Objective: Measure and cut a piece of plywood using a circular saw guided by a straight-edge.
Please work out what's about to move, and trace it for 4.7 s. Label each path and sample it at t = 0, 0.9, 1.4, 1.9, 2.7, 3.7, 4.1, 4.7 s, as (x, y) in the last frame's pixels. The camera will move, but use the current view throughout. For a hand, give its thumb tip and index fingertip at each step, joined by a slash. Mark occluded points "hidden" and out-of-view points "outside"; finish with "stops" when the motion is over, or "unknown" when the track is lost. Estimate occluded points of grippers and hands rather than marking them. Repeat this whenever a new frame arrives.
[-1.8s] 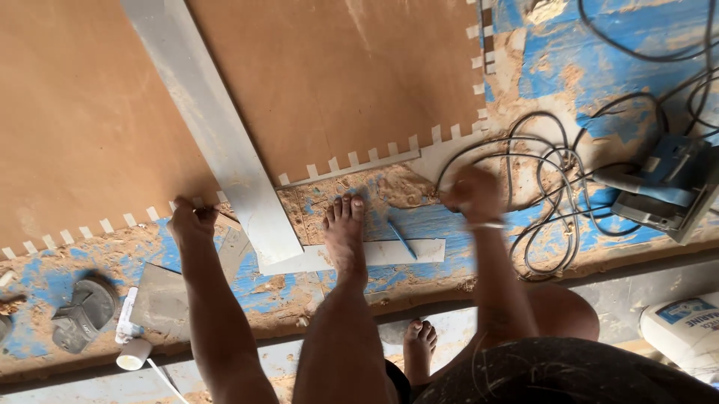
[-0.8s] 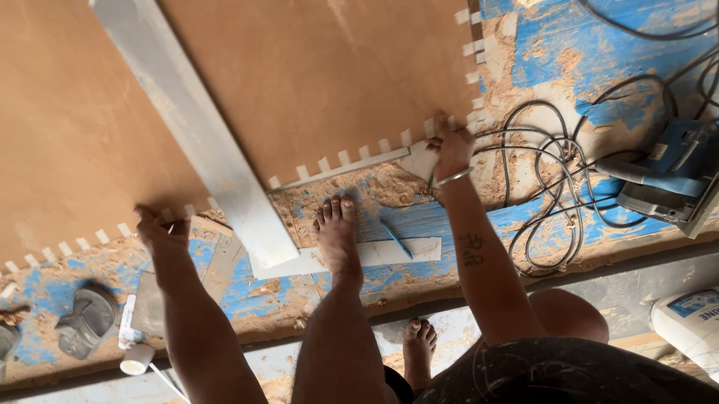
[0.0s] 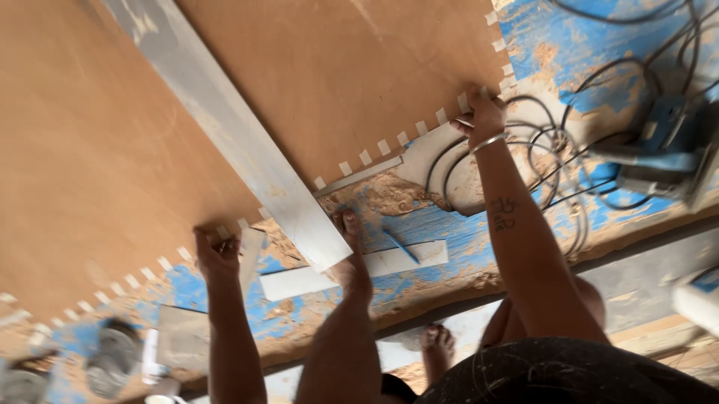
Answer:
large plywood sheet with taped edges: (236, 84) (73, 37) (166, 54) (195, 69) (209, 72) (243, 11) stops
long metal straight-edge: (222, 123) (222, 123) (222, 123) (222, 123) (222, 123) (293, 33) (315, 17) (315, 0)
left hand: (189, 230)/(206, 224) (155, 233)/(171, 231) (152, 229)/(169, 228) (149, 228)/(167, 225) (164, 231)/(179, 224) (368, 193)/(369, 193) (395, 197)/(371, 152) (394, 196)/(384, 142)
right hand: (471, 86)/(471, 91) (467, 92)/(487, 86) (474, 101)/(491, 95) (425, 129)/(416, 127) (427, 131)/(427, 123) (395, 185)/(395, 188) (428, 185)/(442, 162) (421, 187)/(418, 161)

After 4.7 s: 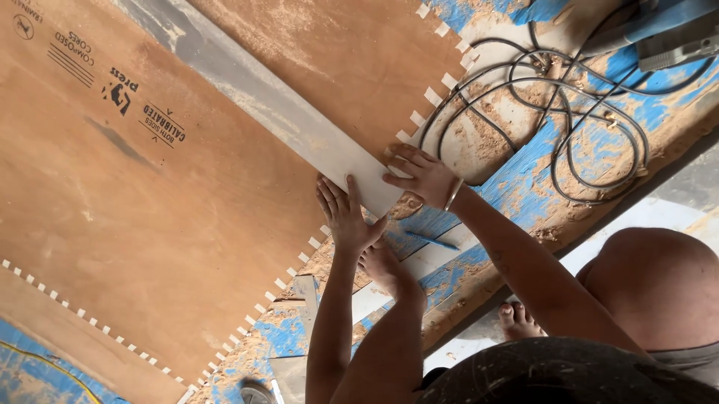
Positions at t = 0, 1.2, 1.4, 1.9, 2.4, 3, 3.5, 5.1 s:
long metal straight-edge: (253, 95) (245, 73) (245, 76) (249, 73) (253, 79) (252, 81) (248, 77) (251, 84)
left hand: (387, 212)/(347, 176) (394, 204)/(355, 167) (394, 206)/(355, 167) (392, 205)/(355, 168) (394, 205)/(356, 167) (393, 206)/(355, 168) (383, 215)/(336, 179) (311, 254)/(259, 269)
right hand: (402, 196)/(383, 177) (411, 190)/(390, 165) (410, 188)/(390, 164) (408, 188)/(390, 164) (408, 187)/(391, 164) (410, 186)/(390, 164) (392, 176)/(380, 157) (398, 191)/(398, 125)

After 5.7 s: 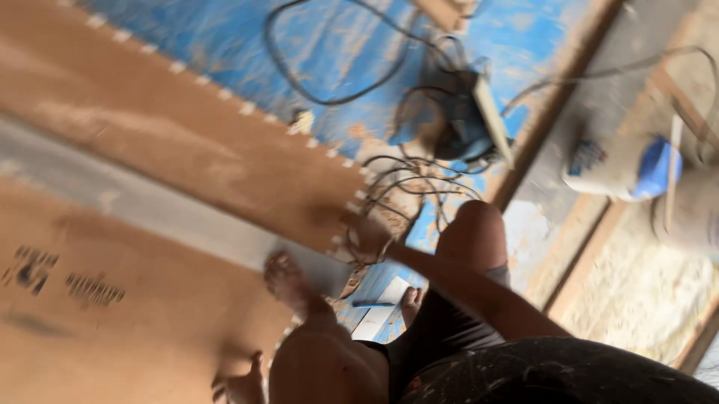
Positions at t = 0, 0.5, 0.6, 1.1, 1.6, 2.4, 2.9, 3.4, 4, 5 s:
blue corded circular saw: (469, 121) (471, 117) (472, 116) (507, 117) (436, 133) (385, 235) (380, 239) (368, 236) (362, 232) (339, 220)
right hand: (347, 239)/(346, 217) (461, 145)/(441, 140) (468, 134)/(458, 124) (519, 150)/(538, 155) (506, 119)/(461, 133) (408, 262)/(408, 257) (399, 270)/(400, 266) (388, 268)/(390, 265) (380, 263)/(385, 261) (359, 253)/(361, 250)

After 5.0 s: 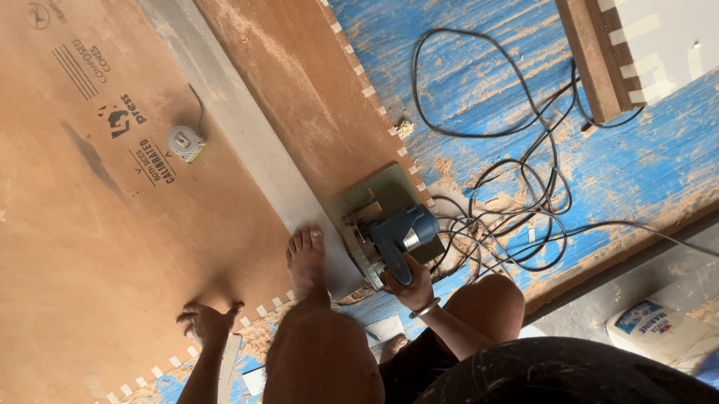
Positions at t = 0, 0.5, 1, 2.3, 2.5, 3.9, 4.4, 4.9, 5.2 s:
blue corded circular saw: (389, 230) (384, 217) (374, 201) (355, 172) (352, 166) (319, 118) (306, 94) (295, 78) (288, 75)
left hand: (242, 305)/(179, 308) (243, 304)/(180, 307) (243, 305)/(180, 308) (225, 236)/(192, 223) (222, 111)/(198, 90) (205, 55)/(179, 37) (179, 14)/outside outside outside
right hand: (389, 271)/(393, 269) (382, 258)/(388, 260) (371, 241)/(379, 243) (347, 204)/(355, 205) (347, 199)/(353, 199) (311, 145)/(319, 148) (300, 128)/(310, 131) (296, 114)/(301, 114) (288, 108)/(295, 111)

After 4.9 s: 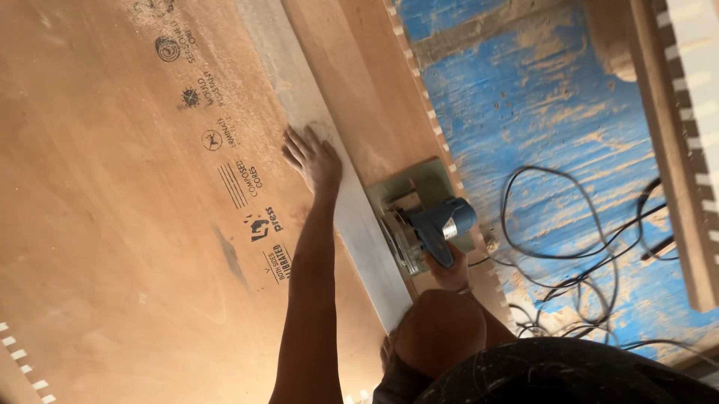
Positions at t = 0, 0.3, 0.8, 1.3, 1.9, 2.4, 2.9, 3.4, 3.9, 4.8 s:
blue corded circular saw: (427, 221) (422, 219) (420, 206) (415, 191) (407, 170) (398, 156) (393, 141) (387, 123) (379, 102) (363, 63)
right hand: (426, 253)/(428, 252) (421, 249)/(425, 251) (413, 233)/(420, 236) (407, 218)/(414, 224) (399, 198)/(406, 205) (392, 182)/(397, 187) (384, 166)/(390, 169) (377, 147)/(383, 152) (368, 125)/(374, 128) (352, 82)/(357, 87)

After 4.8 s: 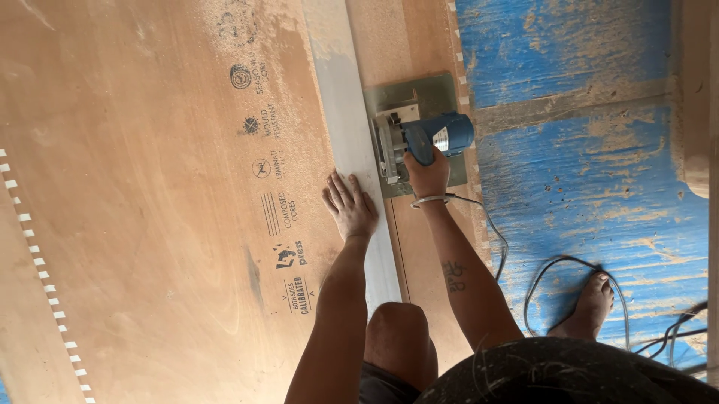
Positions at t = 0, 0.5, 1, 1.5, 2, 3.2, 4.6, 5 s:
blue corded circular saw: (422, 137) (419, 118) (418, 97) (412, 77) (402, 60) (408, 21) outside outside
left hand: (364, 193)/(349, 174) (364, 193)/(349, 174) (364, 191)/(348, 172) (365, 192)/(349, 171) (361, 189)/(345, 169) outside outside outside
right hand: (407, 153)/(411, 157) (403, 134)/(408, 139) (399, 115)/(405, 120) (396, 101)/(402, 108) (392, 86)/(396, 88) (389, 47)/(398, 53) outside/(386, 2) outside

